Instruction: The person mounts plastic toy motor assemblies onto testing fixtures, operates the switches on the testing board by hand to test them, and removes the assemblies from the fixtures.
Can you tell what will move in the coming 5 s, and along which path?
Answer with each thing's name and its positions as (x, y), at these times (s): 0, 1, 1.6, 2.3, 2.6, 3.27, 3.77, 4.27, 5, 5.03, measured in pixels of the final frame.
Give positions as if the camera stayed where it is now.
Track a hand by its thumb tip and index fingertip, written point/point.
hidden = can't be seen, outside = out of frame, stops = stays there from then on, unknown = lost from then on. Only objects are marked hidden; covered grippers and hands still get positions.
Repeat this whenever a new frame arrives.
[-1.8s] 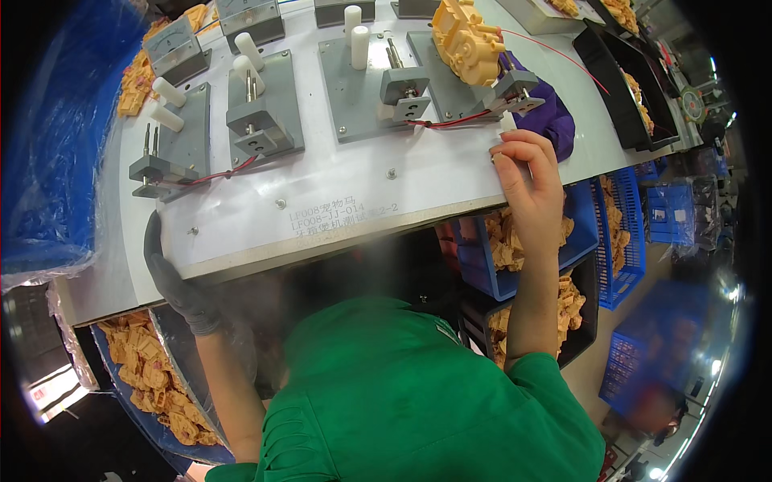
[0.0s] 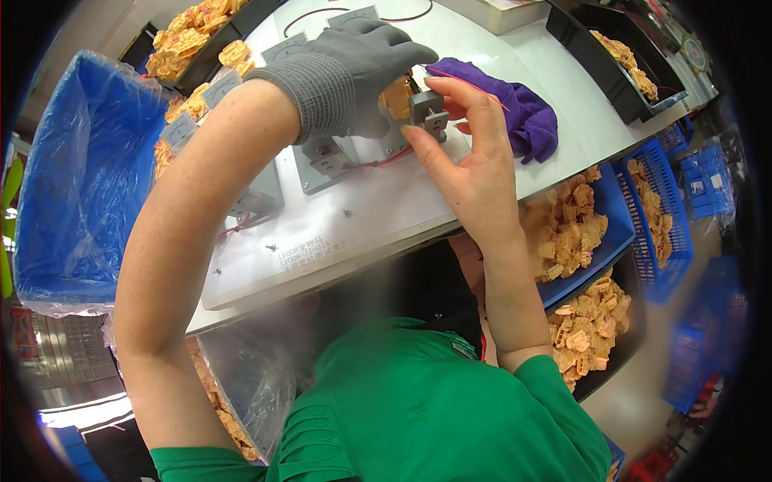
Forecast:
yellow plastic motor assembly: (397, 96) hidden (207, 453) hidden hidden hidden hidden hidden hidden hidden
yellow plastic motor assembly: hidden hidden (173, 163) (165, 147) (162, 150) (135, 244) (132, 240) (154, 210) (161, 195) (163, 194)
left hand: (384, 107)/(426, 54) (83, 267)/(56, 257) (186, 414)/(176, 424) (193, 157)/(167, 147) (169, 154)/(158, 148) (145, 252)/(147, 231) (135, 254)/(125, 222) (170, 214)/(152, 190) (169, 183)/(171, 164) (171, 182)/(175, 163)
right hand: (417, 135)/(436, 86) (500, 102)/(502, 84) (523, 91)/(536, 69) (254, 272)/(253, 227) (264, 295)/(256, 267) (217, 264)/(199, 212) (219, 263)/(202, 225) (215, 273)/(203, 248) (214, 283)/(197, 255) (215, 284)/(197, 256)

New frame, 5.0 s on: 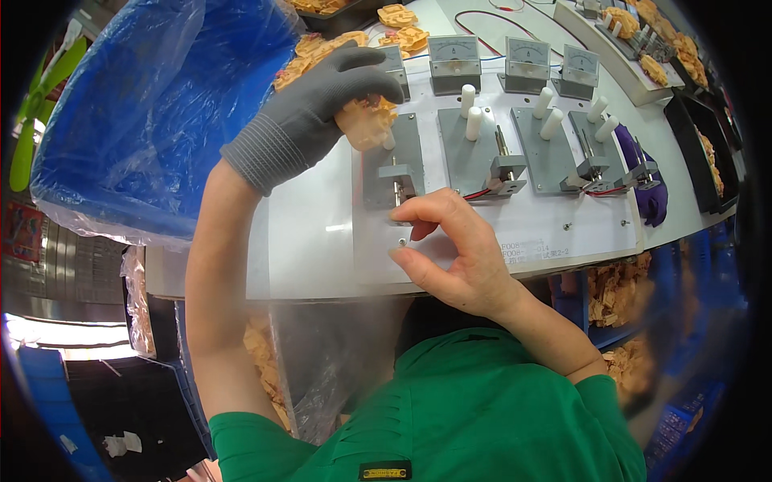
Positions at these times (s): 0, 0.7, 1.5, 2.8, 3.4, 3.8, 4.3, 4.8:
yellow plastic motor assembly: (367, 120) (383, 118) stops
yellow plastic motor assembly: (339, 91) (339, 91) (271, 137) (467, 78) (465, 73) (479, 122) stops
yellow plastic motor assembly: (332, 60) (332, 60) (332, 60) (332, 60) (332, 60) (332, 60) (332, 60) (338, 92)
left hand: (357, 113)/(393, 93) (321, 123)/(326, 75) (281, 150)/(259, 128) (454, 79)/(467, 67) (461, 109)/(474, 97) (458, 160)/(532, 113) (337, 74)/(320, 44) (346, 101)/(324, 83)
right hand: (403, 256)/(399, 215) (407, 240)/(414, 192) (429, 253)/(431, 226) (491, 229)/(505, 202) (489, 234)/(503, 203) (493, 232)/(505, 201) (507, 230)/(529, 189) (501, 238)/(519, 204)

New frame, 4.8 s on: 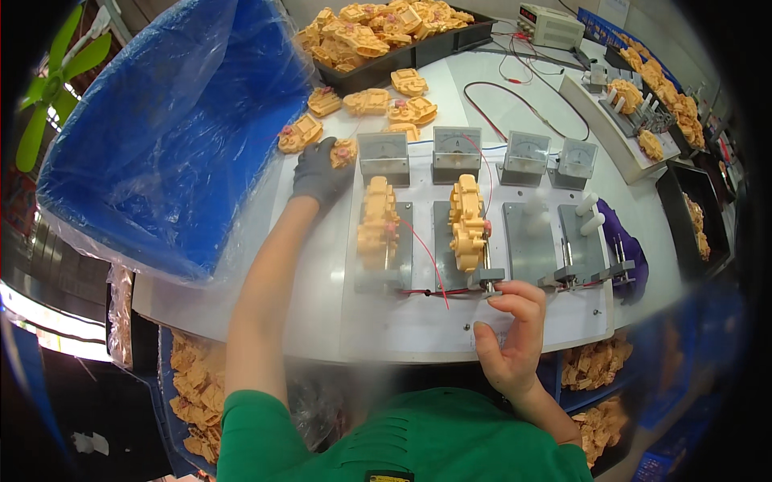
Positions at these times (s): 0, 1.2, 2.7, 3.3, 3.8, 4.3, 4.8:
yellow plastic motor assembly: (343, 153) (426, 219) (536, 203) (544, 228) stops
yellow plastic motor assembly: (300, 133) (300, 133) (300, 133) (300, 133) (308, 132) (328, 161) (262, 182)
left hand: (349, 164)/(331, 141) (393, 215)/(390, 116) (516, 194)/(550, 188) (530, 228)/(596, 206) (313, 133)/(300, 105) (333, 175)/(315, 149) (241, 188)/(274, 174)
right hand: (476, 328)/(495, 302) (554, 297)/(570, 268) (546, 322)/(565, 301) (561, 310)/(586, 291) (532, 334)/(541, 343) (529, 339)/(540, 346) (557, 329)/(563, 324)

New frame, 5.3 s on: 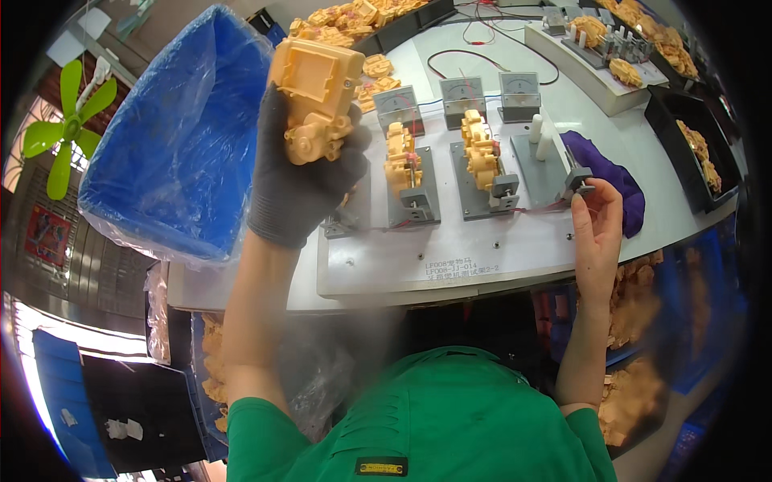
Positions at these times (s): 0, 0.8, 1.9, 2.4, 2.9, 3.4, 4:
yellow plastic motor assembly: (316, 99) (453, 95) (532, 108) (536, 115) (539, 122) (551, 151) (548, 142)
left hand: (283, 95)/(333, 83) (435, 113)/(448, 61) (503, 98)/(526, 93) (562, 137)/(578, 141) (511, 117)/(548, 110) (538, 134)/(561, 141) (452, 133)/(493, 74)
right hand: (578, 198)/(587, 179) (572, 203)/(582, 186) (572, 209)/(582, 202) (571, 213)/(581, 206) (572, 210)/(582, 204) (573, 211)/(583, 203) (581, 210)/(605, 184)

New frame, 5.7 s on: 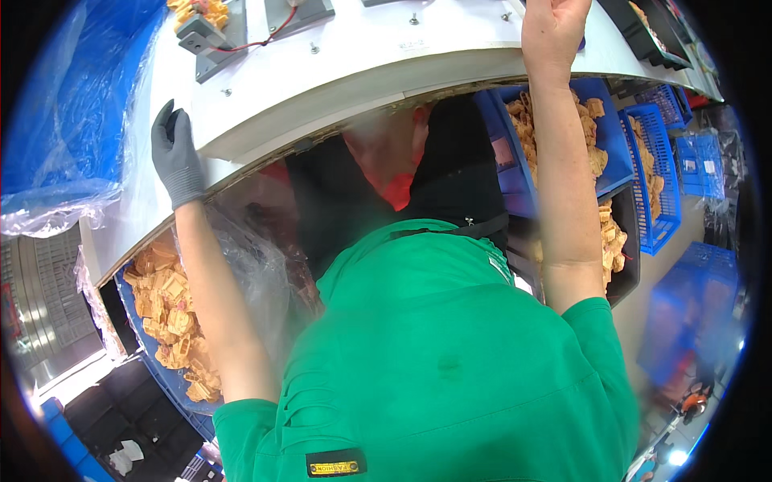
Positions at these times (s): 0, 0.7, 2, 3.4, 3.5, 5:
left hand: (181, 113)/(173, 102) (191, 125)/(184, 112) (201, 124)/(196, 108) (207, 164)/(188, 150) (206, 164)/(187, 149) (209, 155)/(191, 138)
right hand: outside outside outside (562, 4)/outside (565, 10)/outside (519, 38)/(520, 32)

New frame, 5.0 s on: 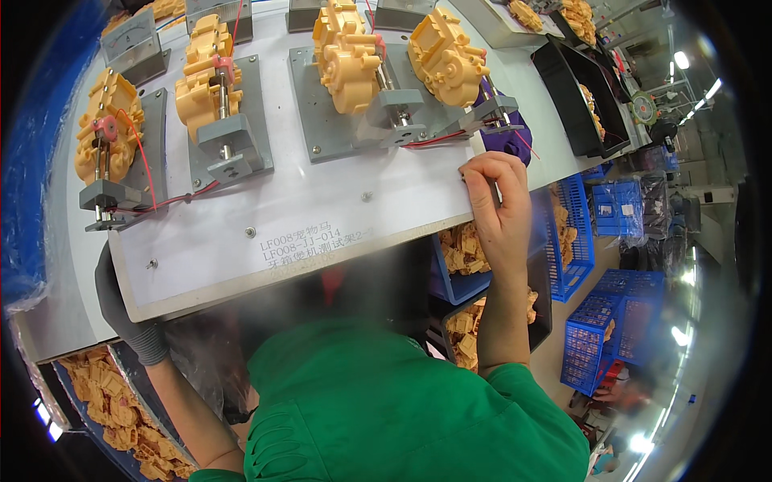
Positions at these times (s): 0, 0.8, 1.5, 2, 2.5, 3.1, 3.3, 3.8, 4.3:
left hand: (129, 269)/(108, 243) (106, 264)/(94, 242) (118, 267)/(102, 242) (120, 290)/(104, 271) (123, 287)/(119, 276) (130, 278)/(120, 256) (132, 273)/(119, 252) (134, 275)/(114, 251) (141, 269)/(118, 243)
right hand: (467, 178)/(470, 172) (458, 180)/(464, 167) (443, 203)/(459, 182) (373, 214)/(381, 198) (378, 221)/(385, 197) (380, 222)/(385, 203) (380, 221)/(386, 201) (373, 210)/(381, 194) (375, 207)/(385, 192)

